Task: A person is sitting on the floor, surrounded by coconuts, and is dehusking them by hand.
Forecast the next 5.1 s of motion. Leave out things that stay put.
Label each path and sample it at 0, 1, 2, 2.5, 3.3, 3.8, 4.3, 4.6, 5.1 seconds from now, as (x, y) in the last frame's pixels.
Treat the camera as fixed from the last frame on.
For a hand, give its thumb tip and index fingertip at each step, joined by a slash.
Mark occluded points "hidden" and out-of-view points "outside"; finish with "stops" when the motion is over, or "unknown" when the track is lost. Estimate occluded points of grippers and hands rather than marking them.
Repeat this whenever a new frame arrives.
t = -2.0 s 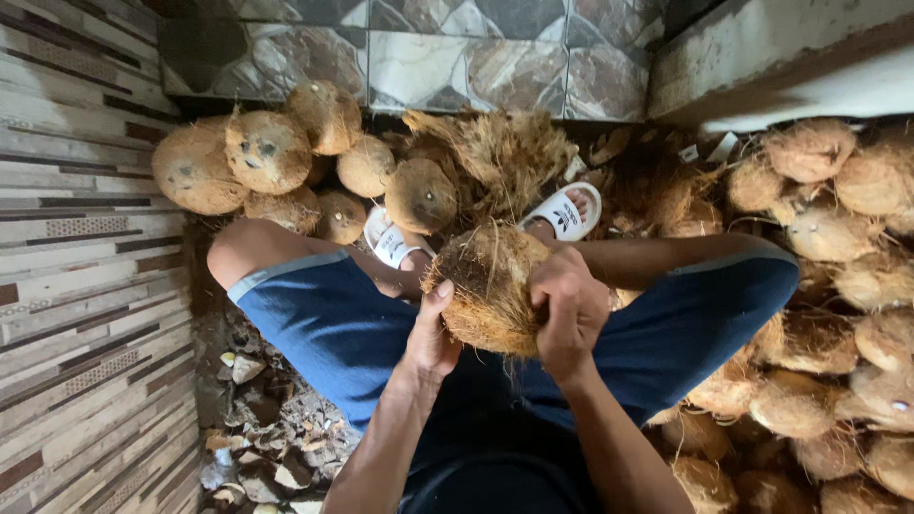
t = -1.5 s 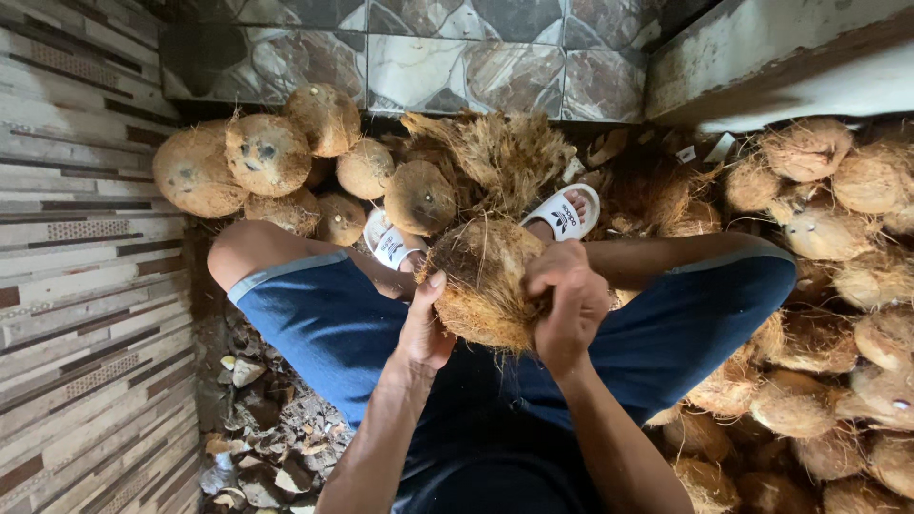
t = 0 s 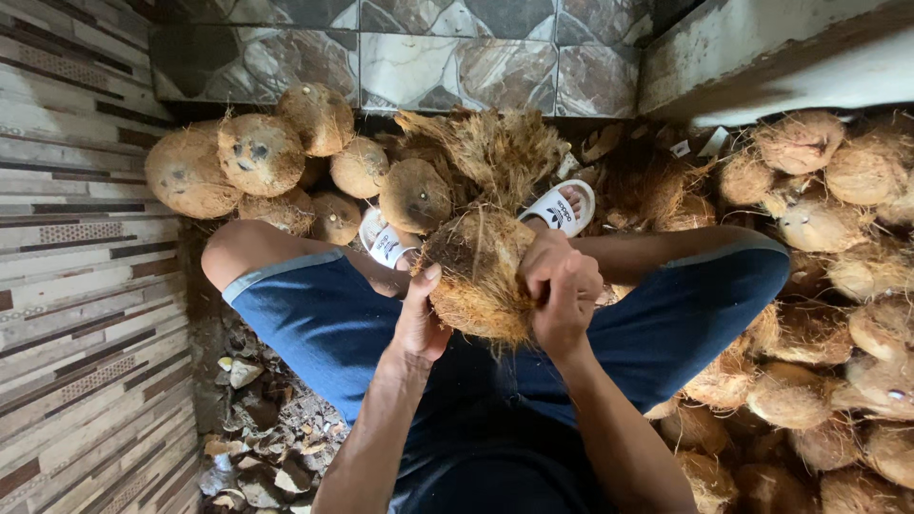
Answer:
fibrous brown coconut: (480, 276) (474, 277) (473, 277) (451, 277) (402, 250) (406, 241) (415, 221) (415, 266) (412, 283)
thin strip of coconut husk: hidden (536, 293) (539, 286) (567, 261) (545, 234) (514, 199) (487, 180) hidden hidden
left hand: (444, 262)/(449, 253) (427, 263)/(423, 252) (427, 265)/(426, 257) (380, 268)/(425, 250) (333, 248)/(374, 227) (341, 238)/(381, 225) (363, 227)/(390, 211) (361, 279)/(384, 264) (360, 291)/(385, 283)
right hand: (586, 261)/(537, 306) (615, 235)/(576, 296) (605, 228)/(563, 286) (670, 207)/(628, 264) (571, 173)/(541, 209) (508, 201)/(512, 187) (483, 184)/(486, 173) (479, 151)/(479, 132) (439, 176)/(473, 153)

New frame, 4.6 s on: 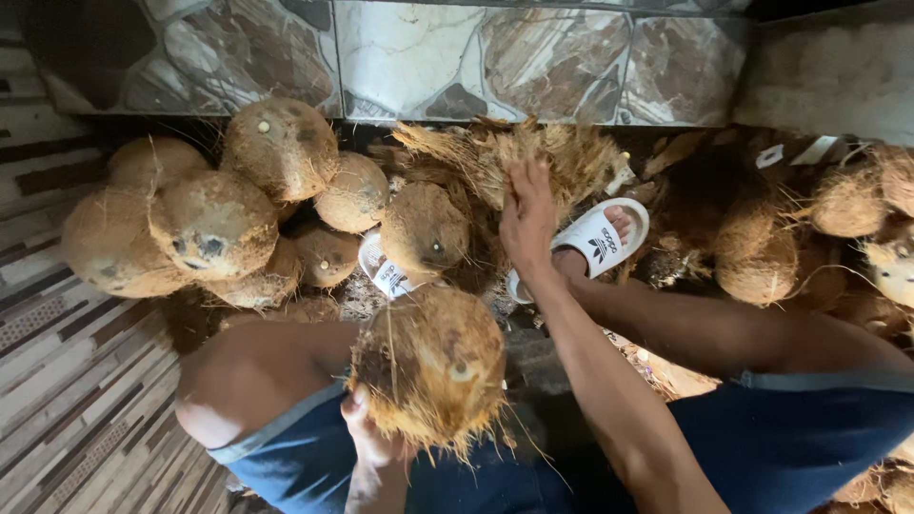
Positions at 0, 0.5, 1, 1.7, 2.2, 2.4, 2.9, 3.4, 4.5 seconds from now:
fibrous brown coconut: (428, 364) (425, 375) (426, 372) (456, 364) outside outside outside outside (519, 512)
left hand: (364, 398)/(390, 359) (364, 403)/(393, 368) (367, 396)/(384, 366) (389, 379)/(413, 328) (428, 468)/(445, 388) (442, 482)/(458, 397) (452, 478)/(470, 408) (450, 471)/(465, 393) (455, 459)/(469, 381)
right hand: (508, 191)/(509, 164) (453, 209)/(497, 171) (451, 205)/(489, 161) (550, 320)/(520, 277) outside outside outside outside outside

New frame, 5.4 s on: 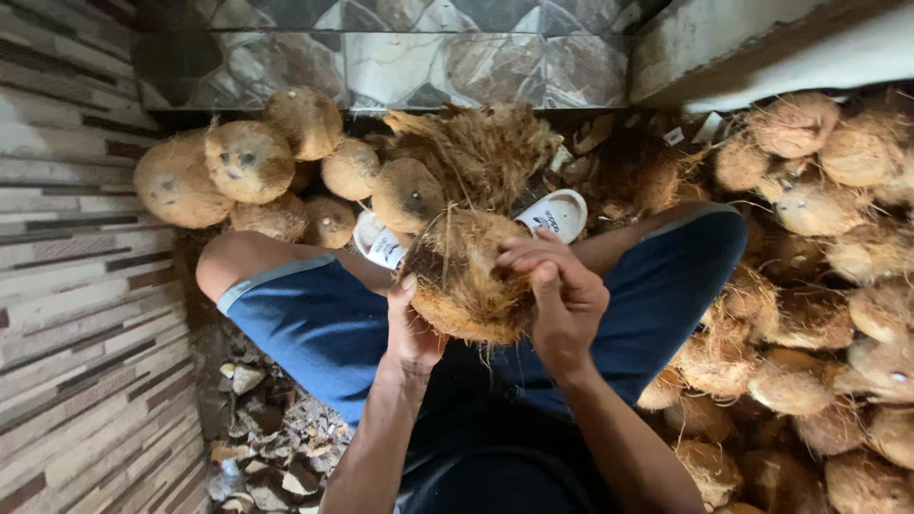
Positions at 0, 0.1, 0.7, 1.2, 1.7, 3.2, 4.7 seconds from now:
fibrous brown coconut: (468, 276) (465, 274) (463, 272) (465, 269) (456, 264) (435, 262) (436, 252)
left hand: (411, 272)/(436, 246) (408, 274)/(427, 249) (410, 270)/(428, 252) (415, 263)/(430, 252) (391, 263)/(420, 247) (396, 269)/(417, 259) (387, 251)/(403, 241)
right hand: (548, 264)/(517, 279) (549, 274)/(513, 276) (508, 289)/(500, 288) (513, 275)/(501, 281) (594, 240)/(566, 237) (496, 173)/(487, 155) (497, 131)/(496, 127)

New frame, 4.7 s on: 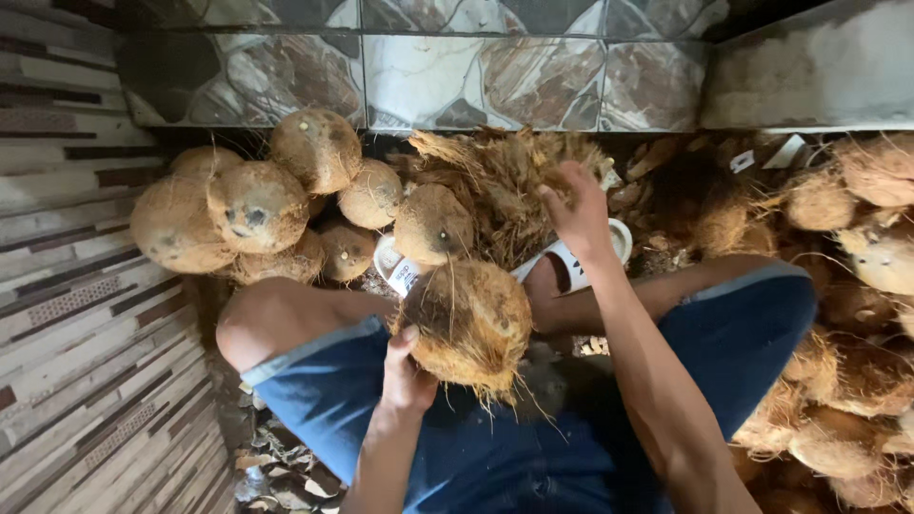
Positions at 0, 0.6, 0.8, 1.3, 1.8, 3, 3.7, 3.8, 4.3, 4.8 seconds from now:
fibrous brown coconut: (466, 323) (527, 368) (532, 390) (514, 377) (523, 419) (517, 415) stops
left hand: (412, 329)/(428, 301) (379, 403)/(449, 332) (485, 437)/(488, 342) (460, 406)/(453, 341) (476, 406)/(490, 361) (468, 399)/(479, 348) (459, 394)/(474, 347) (461, 399)/(470, 344) (459, 407)/(466, 346) (457, 403)/(454, 334)
right hand: (542, 187)/(540, 178) (604, 300)/(556, 297) (605, 334)/(565, 303) (692, 492)/(613, 483) (664, 477)/(599, 507) (663, 456)/(604, 513) outside/(584, 513) outside (653, 504)/outside (702, 469)/outside

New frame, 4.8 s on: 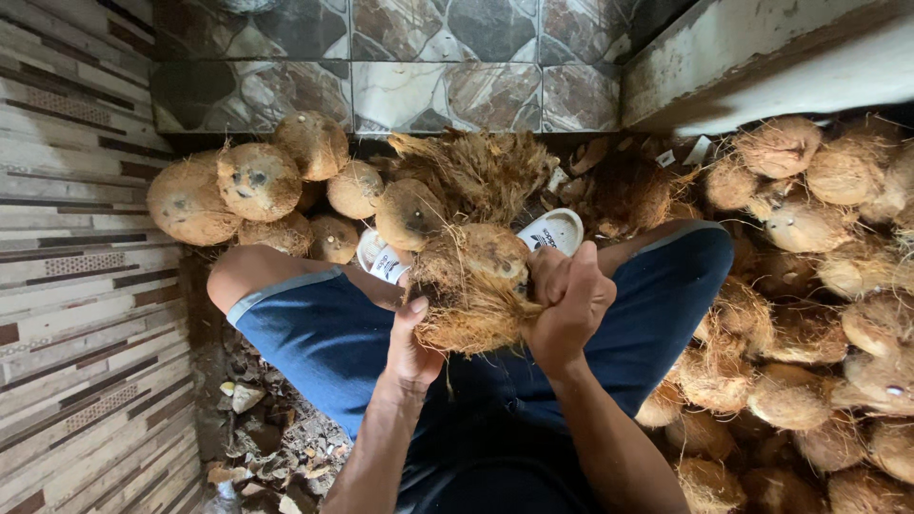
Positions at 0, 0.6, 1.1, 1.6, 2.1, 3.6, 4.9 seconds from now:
fibrous brown coconut: (471, 288) (466, 288) (461, 286) (450, 273) (419, 271) (388, 249) hidden
strip of coconut husk fibers: (531, 308) (522, 300) (520, 295) (534, 288) (571, 295) (489, 201) hidden
left hand: (426, 296)/(426, 266) (421, 299)/(435, 274) (399, 294)/(431, 273) (382, 287)/(420, 259) (354, 298)/(403, 257) (373, 307)/(336, 265) unknown
right hand: (597, 255)/(554, 312) (587, 251)/(544, 308) (605, 242)/(574, 302) (621, 227)/(612, 289) (665, 240)/(637, 301) (485, 221)/(496, 194) (448, 169)/(496, 140)

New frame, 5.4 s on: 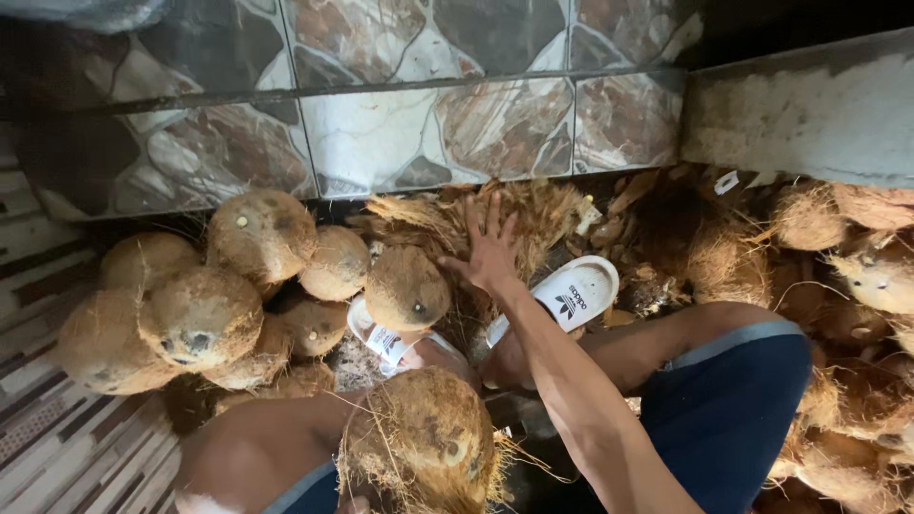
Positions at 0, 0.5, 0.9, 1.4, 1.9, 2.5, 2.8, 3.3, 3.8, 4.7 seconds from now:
fibrous brown coconut: hidden (414, 419) (459, 462) (505, 504) outside outside outside outside outside outside
right hand: (435, 265)/(470, 203) (464, 273)/(506, 212) (580, 478)/(485, 391) outside outside outside outside outside outside outside

